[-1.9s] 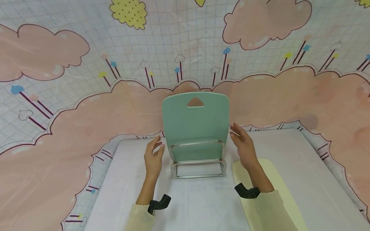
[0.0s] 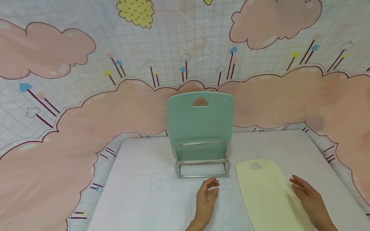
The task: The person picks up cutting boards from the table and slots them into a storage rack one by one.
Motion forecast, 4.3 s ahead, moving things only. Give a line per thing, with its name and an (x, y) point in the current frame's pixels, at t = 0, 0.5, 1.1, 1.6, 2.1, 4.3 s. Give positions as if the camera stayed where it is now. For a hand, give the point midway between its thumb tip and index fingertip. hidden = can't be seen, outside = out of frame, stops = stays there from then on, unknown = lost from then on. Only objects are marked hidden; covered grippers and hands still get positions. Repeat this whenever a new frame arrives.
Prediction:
cream cutting board: (268, 196) (268, 196) (268, 196) (268, 196) (266, 197) (258, 198)
left hand: (213, 183) (226, 183) (234, 185) (237, 184) (238, 183) (240, 175)

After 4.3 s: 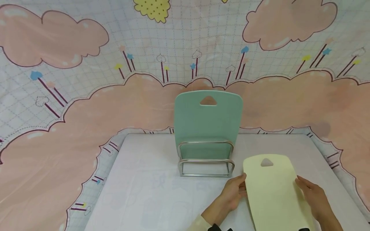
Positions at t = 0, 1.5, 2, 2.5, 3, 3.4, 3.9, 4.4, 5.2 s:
cream cutting board: (275, 195) (276, 191) (276, 189) (277, 185) (277, 183) (278, 178) (278, 174) (279, 172) (280, 168)
left hand: (245, 175) (244, 165) (245, 164) (247, 161) (248, 160) (249, 159) (248, 158) (250, 158) (253, 158)
right hand: (293, 176) (294, 170) (295, 168) (299, 166) (300, 164) (303, 162) (303, 160) (305, 160) (308, 161)

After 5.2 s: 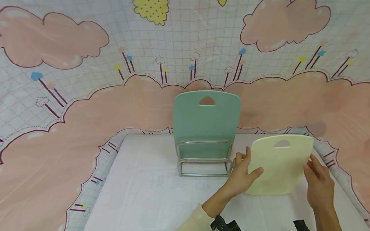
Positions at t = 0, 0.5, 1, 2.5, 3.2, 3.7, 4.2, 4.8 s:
cream cutting board: (277, 167) (279, 165) (279, 163) (276, 160) (277, 160) (277, 157) (274, 148) (264, 147)
left hand: (251, 157) (251, 156) (251, 156) (244, 156) (246, 158) (245, 155) (240, 148) (232, 146)
right hand: (304, 159) (304, 159) (304, 159) (300, 162) (302, 161) (302, 159) (299, 150) (288, 150)

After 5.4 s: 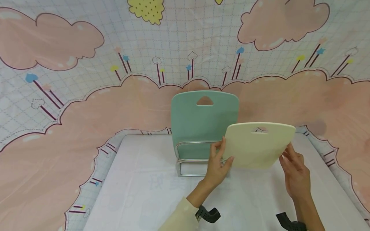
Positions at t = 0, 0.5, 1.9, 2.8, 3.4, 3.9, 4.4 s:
cream cutting board: (257, 147) (252, 146) (239, 145) (232, 143) (231, 143) (229, 144) (224, 143)
left hand: (224, 147) (221, 146) (209, 145) (202, 143) (200, 143) (199, 143) (195, 143)
right hand: (281, 150) (278, 149) (266, 148) (258, 147) (256, 147) (254, 147) (249, 146)

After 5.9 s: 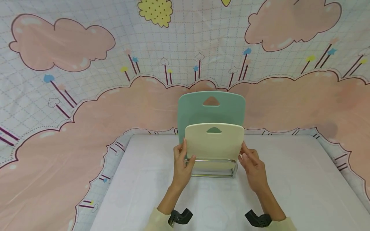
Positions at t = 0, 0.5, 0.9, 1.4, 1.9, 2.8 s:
right hand: (239, 148) (237, 150) (236, 152) (235, 152) stops

